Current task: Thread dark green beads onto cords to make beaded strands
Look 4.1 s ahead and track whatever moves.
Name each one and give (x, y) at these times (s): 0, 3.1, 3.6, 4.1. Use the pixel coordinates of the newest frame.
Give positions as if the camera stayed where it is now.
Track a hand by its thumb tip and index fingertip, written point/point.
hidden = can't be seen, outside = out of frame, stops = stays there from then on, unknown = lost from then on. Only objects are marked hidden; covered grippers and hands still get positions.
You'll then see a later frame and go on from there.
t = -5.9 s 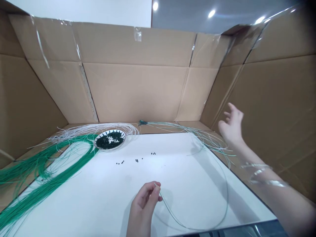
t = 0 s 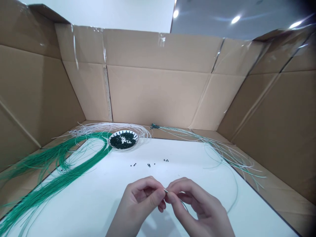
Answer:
pair of green and white cords: (236, 194) (245, 202) hidden hidden
left hand: (168, 189)/(166, 200) (155, 199)/(154, 210) (134, 167)/(134, 167) (139, 164)/(137, 164)

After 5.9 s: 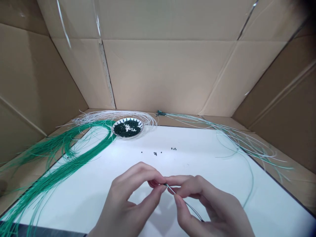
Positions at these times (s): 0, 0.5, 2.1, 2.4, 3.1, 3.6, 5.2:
pair of green and white cords: (251, 190) (251, 192) (255, 193) (258, 197) (257, 197) (258, 200) (257, 200)
dark green bead: (165, 184) hidden (164, 182) (164, 185) (165, 185) (166, 188) (165, 197)
left hand: (160, 185)/(167, 188) (157, 188)/(170, 188) (157, 184)/(164, 189) (160, 187)/(165, 190) (161, 186)/(167, 190) (163, 188)/(167, 194) (166, 194)/(164, 197)

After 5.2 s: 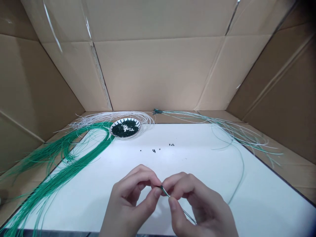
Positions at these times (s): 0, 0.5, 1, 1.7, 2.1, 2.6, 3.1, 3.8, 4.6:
pair of green and white cords: (241, 181) (243, 177) (246, 180) (247, 184) (242, 176) (229, 176) (212, 171) (206, 172) (208, 172)
dark green bead: (161, 188) (162, 192) (167, 191) (165, 191) (158, 186) (150, 179) (142, 181) (137, 190) (138, 194)
left hand: (163, 186)/(161, 188) (165, 193)/(162, 195) (162, 189)/(158, 193) (165, 186)/(160, 193) (159, 180)/(156, 185) (155, 179)/(152, 179) (144, 182)/(147, 177) (137, 189)/(145, 188) (136, 193)/(138, 195)

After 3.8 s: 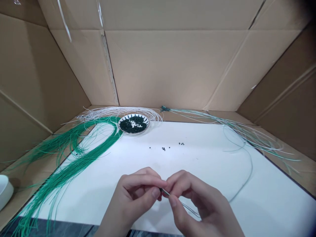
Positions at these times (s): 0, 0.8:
left hand: (162, 189)/(169, 188) (160, 193)/(161, 195)
right hand: (168, 194)/(174, 208) (173, 200)/(176, 210)

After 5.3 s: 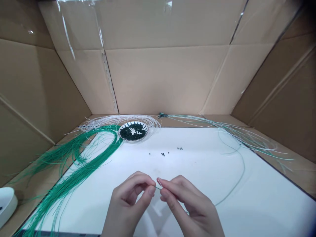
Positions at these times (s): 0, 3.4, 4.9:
pair of green and white cords: (241, 179) (227, 178) (231, 181)
dark green bead: hidden (187, 218) (185, 225)
left hand: (157, 184)/(156, 190) (156, 191)/(163, 190) (160, 194)/(156, 193)

